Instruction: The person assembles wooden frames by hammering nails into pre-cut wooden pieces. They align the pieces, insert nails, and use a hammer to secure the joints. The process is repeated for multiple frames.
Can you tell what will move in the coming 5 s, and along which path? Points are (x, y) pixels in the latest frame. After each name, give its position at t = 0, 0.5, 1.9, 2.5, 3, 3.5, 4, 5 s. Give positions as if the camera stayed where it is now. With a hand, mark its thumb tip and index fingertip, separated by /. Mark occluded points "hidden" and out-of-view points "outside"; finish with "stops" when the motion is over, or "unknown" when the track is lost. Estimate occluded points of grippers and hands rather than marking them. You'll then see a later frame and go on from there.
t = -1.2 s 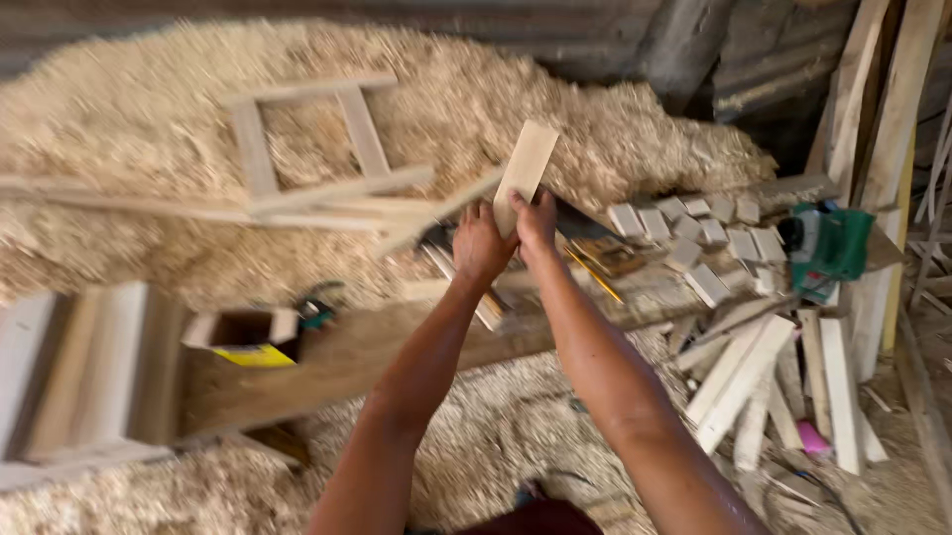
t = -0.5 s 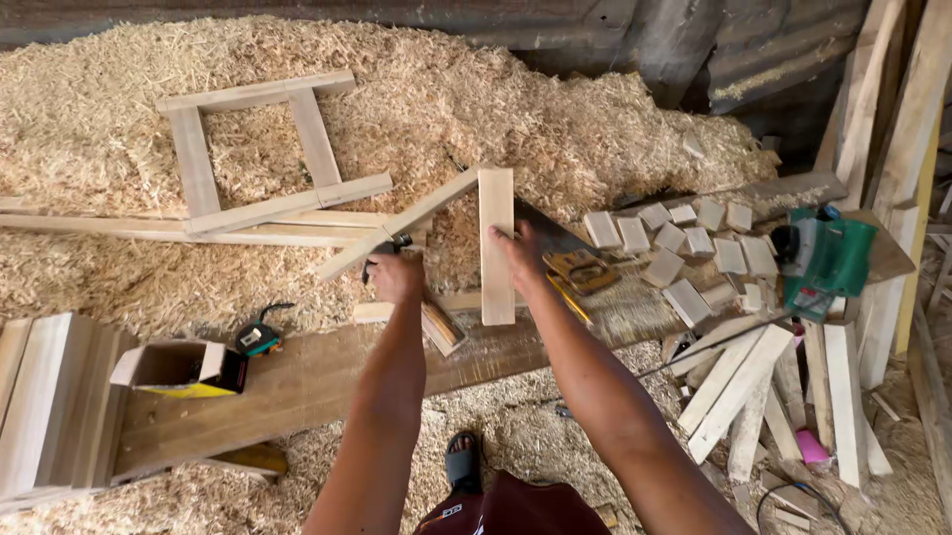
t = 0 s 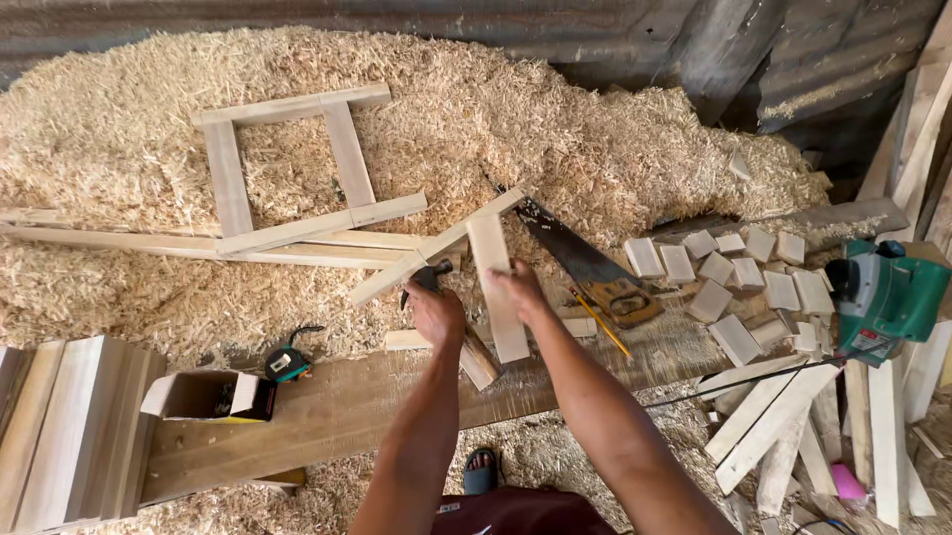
short wooden plank: (497, 287) (499, 298) (551, 288) (572, 335) (574, 335) (573, 333) (586, 343) (579, 336)
long wooden rail with attached crosspiece: (436, 247) (436, 247) (455, 228) (460, 286) (459, 290) (456, 302) (477, 319) (474, 311)
claw hammer with wooden handle: (454, 315) (486, 328) (531, 335) (531, 335) (531, 335) (531, 335) (531, 335) (593, 340)
left hand: (446, 291)/(412, 281) (475, 273)/(462, 257) (460, 238)/(488, 202) (496, 299)/(504, 251) (560, 298)/(554, 269) (554, 302)/(552, 272) (579, 321)/(569, 299) (577, 313)/(572, 286)
right hand: (482, 266)/(491, 260) (482, 276)/(475, 281) (529, 277)/(532, 245) (551, 331)/(549, 288) (555, 329)/(557, 289) (556, 330)/(557, 289) (589, 335)/(577, 287) (601, 326)/(623, 258)

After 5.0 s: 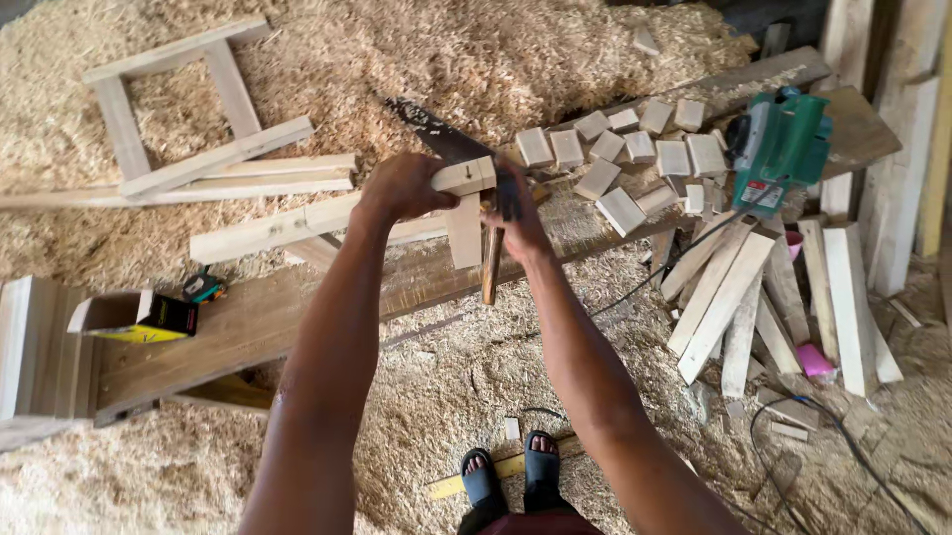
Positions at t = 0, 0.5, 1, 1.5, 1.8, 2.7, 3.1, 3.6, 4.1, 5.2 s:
short wooden plank: (464, 230) (474, 223) (472, 223) (472, 222) (471, 222) (470, 220) (469, 213) stops
long wooden rail with attached crosspiece: (342, 213) (348, 209) (346, 202) (343, 202) (340, 201) (341, 200) (343, 193) (346, 192) stops
claw hammer with wooden handle: (495, 238) (505, 230) (507, 233) (505, 232) (504, 229) (508, 238) (483, 290) (460, 271) (462, 269) (549, 250)
left hand: (455, 207)/(452, 183) (461, 201)/(464, 167) (459, 200)/(460, 167) (456, 193)/(455, 168) (454, 193)/(454, 168) (460, 194)/(456, 166) (466, 183)/(456, 169) (468, 184)/(459, 167) (468, 185)/(458, 166) (476, 184)/(474, 157)
right hand: (469, 212)/(489, 146) (467, 204)/(490, 151) (470, 203)/(491, 152) (467, 201)/(488, 150) (463, 200)/(482, 148) (484, 194)/(502, 159) (436, 263)/(450, 234) (419, 241)/(434, 208) (418, 238)/(434, 200) (556, 188)/(542, 207)

